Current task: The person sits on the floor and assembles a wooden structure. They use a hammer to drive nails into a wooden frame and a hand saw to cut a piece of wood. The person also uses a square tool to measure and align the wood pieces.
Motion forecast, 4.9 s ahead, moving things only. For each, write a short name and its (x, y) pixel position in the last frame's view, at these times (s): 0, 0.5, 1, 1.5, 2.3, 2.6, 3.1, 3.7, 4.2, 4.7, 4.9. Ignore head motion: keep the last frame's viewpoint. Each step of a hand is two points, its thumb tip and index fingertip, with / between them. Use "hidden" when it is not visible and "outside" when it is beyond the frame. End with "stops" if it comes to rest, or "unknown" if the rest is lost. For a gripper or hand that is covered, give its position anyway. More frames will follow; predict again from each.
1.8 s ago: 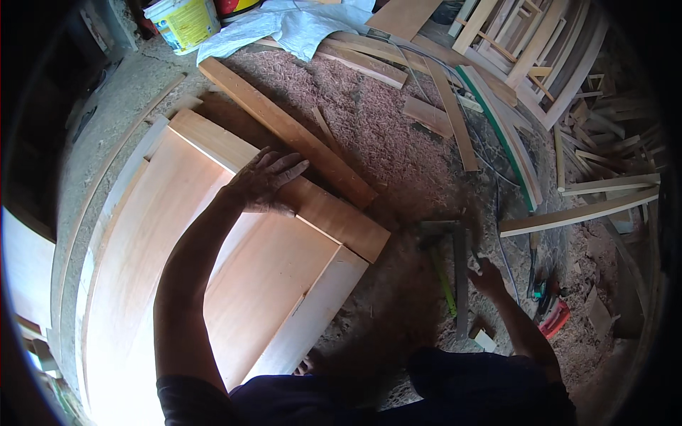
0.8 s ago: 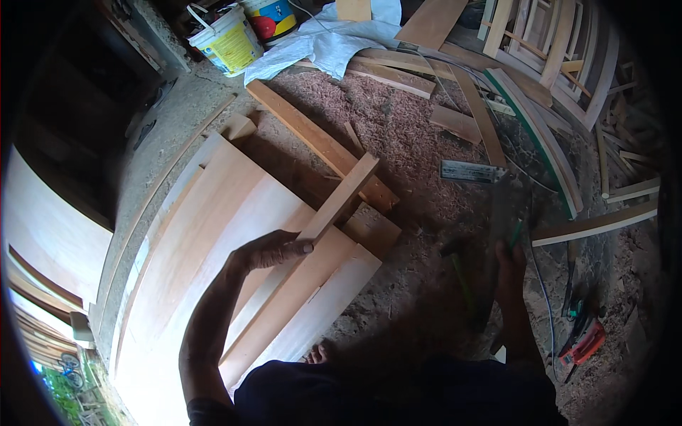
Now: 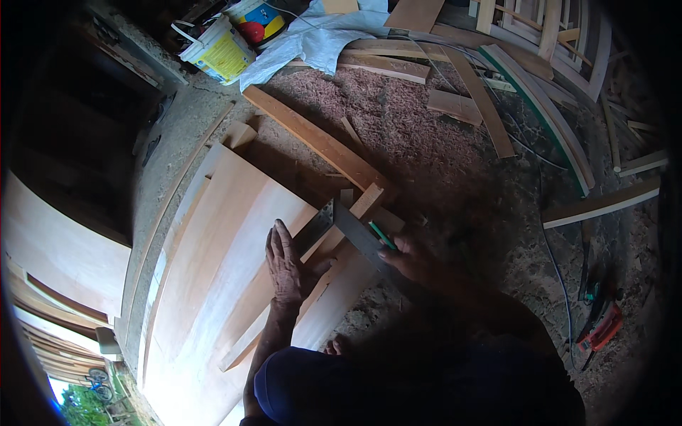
short reddish-brown wooden plank: (304, 273) (304, 271) (303, 272) (308, 276) (306, 275) (327, 308) (337, 308) (347, 308) stops
metal try square: (352, 226) (356, 231) (355, 232) (359, 230) (415, 155) (389, 222) (368, 250) (370, 257) stops
green pencil: (384, 237) (433, 210) (396, 225) (383, 223) (468, 232) (446, 269) (435, 285) (438, 240) (416, 251) (398, 251) (394, 250)
left hand: (329, 257)/(280, 220) (336, 251)/(311, 218) (336, 252)/(310, 219) (340, 252)/(314, 218) (298, 267)/(288, 248) (326, 301)/(301, 280) (337, 275)/(311, 249) (344, 286)/(316, 257) stops
right hand: (379, 250)/(376, 253) (430, 203)/(418, 212) (384, 222)/(383, 216) (371, 226)/(373, 222) (445, 221)/(445, 213) (430, 266)/(433, 256) (419, 288)/(418, 277) (432, 245)/(432, 234) (414, 259)/(413, 246) (390, 258)/(384, 244) (385, 256)/(380, 243)

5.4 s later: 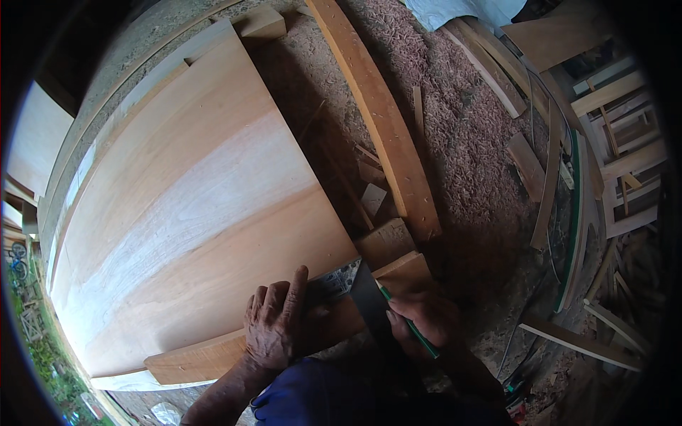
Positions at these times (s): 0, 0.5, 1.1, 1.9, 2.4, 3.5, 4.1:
short reddish-brown wooden plank: (302, 328) (301, 308) (281, 283) (234, 317) (234, 311) stops
metal try square: (370, 298) (351, 282) (501, 268) hidden hidden hidden hidden
left hand: (319, 311)/(298, 268) (305, 290)/(293, 253) (271, 330)/(249, 287) (303, 347)/(251, 310) (222, 399)/(204, 398) (215, 419)/(208, 425) (173, 420)/outside
right hand: (391, 312)/(397, 305) (403, 358)/(406, 335) (481, 314)/(493, 309) (348, 302)/(334, 256) (346, 296)/(332, 238) (135, 376)/(127, 377) (139, 383)/(127, 379)

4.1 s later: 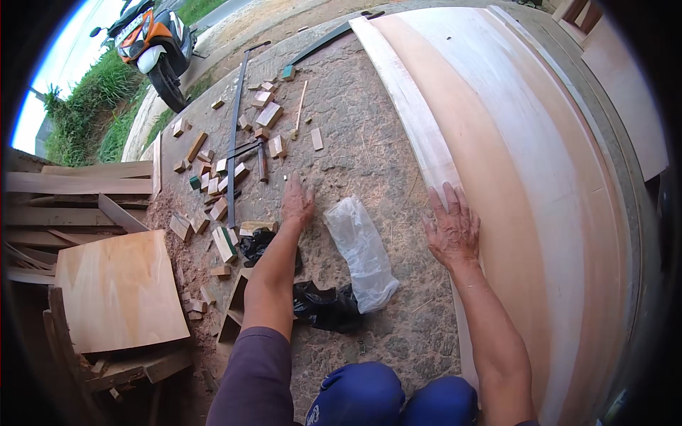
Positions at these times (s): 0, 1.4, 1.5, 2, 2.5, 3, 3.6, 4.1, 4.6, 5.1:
hand saw with wooden handle: (328, 38) (327, 40) (327, 40) (324, 46) (466, 121) (548, 416) outside hidden hidden hidden
left hand: (310, 188)/(294, 172) (336, 194)/(326, 179) (337, 194)/(326, 180) (329, 195)/(316, 180) (317, 173)/(306, 159) (313, 156)/(305, 141) (518, 382)/(561, 378) unknown
right hand: (427, 222)/(434, 190) (319, 53)/(323, 57) (318, 54)/(323, 56) (334, 55)/(335, 56) (471, 210)/(472, 207) outside unknown

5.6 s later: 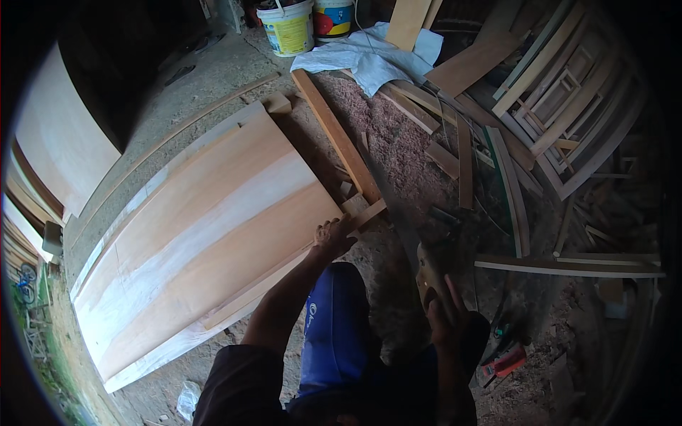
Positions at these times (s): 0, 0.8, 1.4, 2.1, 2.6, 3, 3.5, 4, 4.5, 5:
short reddish-brown wooden plank: (298, 266) (281, 246) stops
hand saw with wooden handle: (410, 243) (408, 258) (405, 243) (387, 242) (382, 239) (388, 244) (376, 230) (372, 220) (368, 210) (358, 200)
left hand: (356, 239)/(347, 221) (346, 214)/(336, 208) (346, 216)/(337, 207) (346, 214)/(328, 208) (343, 208)/(327, 212) (339, 206)/(326, 210) (337, 209)/(327, 212) (343, 216)/(327, 212) (352, 218)/(333, 211) (352, 218)/(334, 212)
right hand: (435, 301)/(442, 281) (436, 315)/(433, 301) (430, 300)/(435, 279) (410, 295)/(418, 272) (411, 294)/(417, 271) (418, 299)/(424, 275) (404, 284)/(409, 260) (396, 268)/(400, 247) (389, 254)/(393, 232) (379, 240)/(382, 219)

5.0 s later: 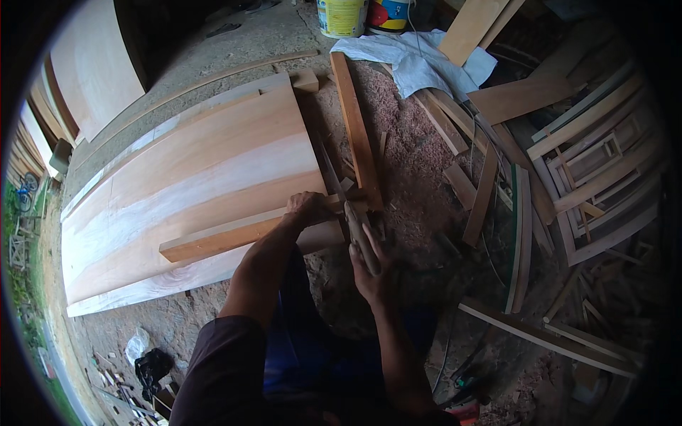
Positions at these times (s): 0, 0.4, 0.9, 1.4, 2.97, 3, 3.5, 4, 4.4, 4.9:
hand saw with wooden handle: (345, 202) (352, 233) (347, 202) (340, 194) (355, 252) (362, 272) (362, 275) (367, 285) (358, 266) (361, 272)
right hand: (356, 252)/(367, 230) (365, 291)/(375, 269) (356, 259)/(368, 236) (348, 240)/(362, 218) (356, 272)/(367, 247) (359, 281)/(369, 255) (379, 338)/(390, 315) (383, 350)/(389, 331) (371, 332)/(380, 307) (377, 340)/(386, 314)

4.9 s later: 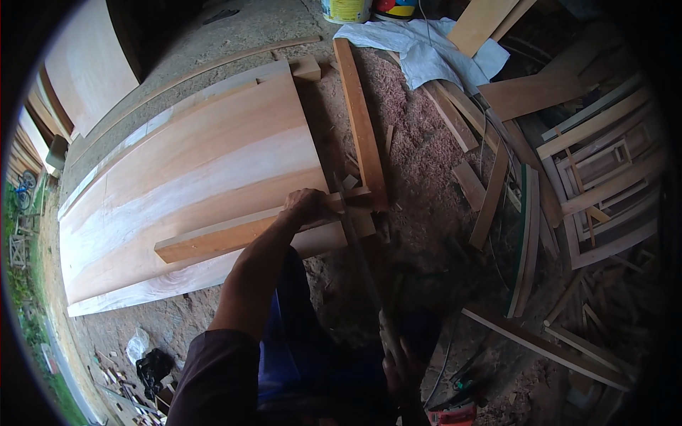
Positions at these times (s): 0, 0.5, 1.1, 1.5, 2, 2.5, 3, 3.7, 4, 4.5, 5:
hand saw with wooden handle: (371, 282) (373, 288) (363, 235) (372, 274) (369, 260) (364, 234) (360, 213) (367, 270) (352, 203) (352, 207) (353, 215)
right hand: (384, 353)/(394, 327) (382, 356)/(395, 337) (369, 296)/(385, 271) (381, 345)/(391, 325) (378, 329)/(391, 304) (373, 295)/(385, 272) (372, 282)/(384, 257) (378, 341)/(388, 314) (358, 251)/(370, 225) (359, 260)/(371, 232) (361, 275)/(374, 250)

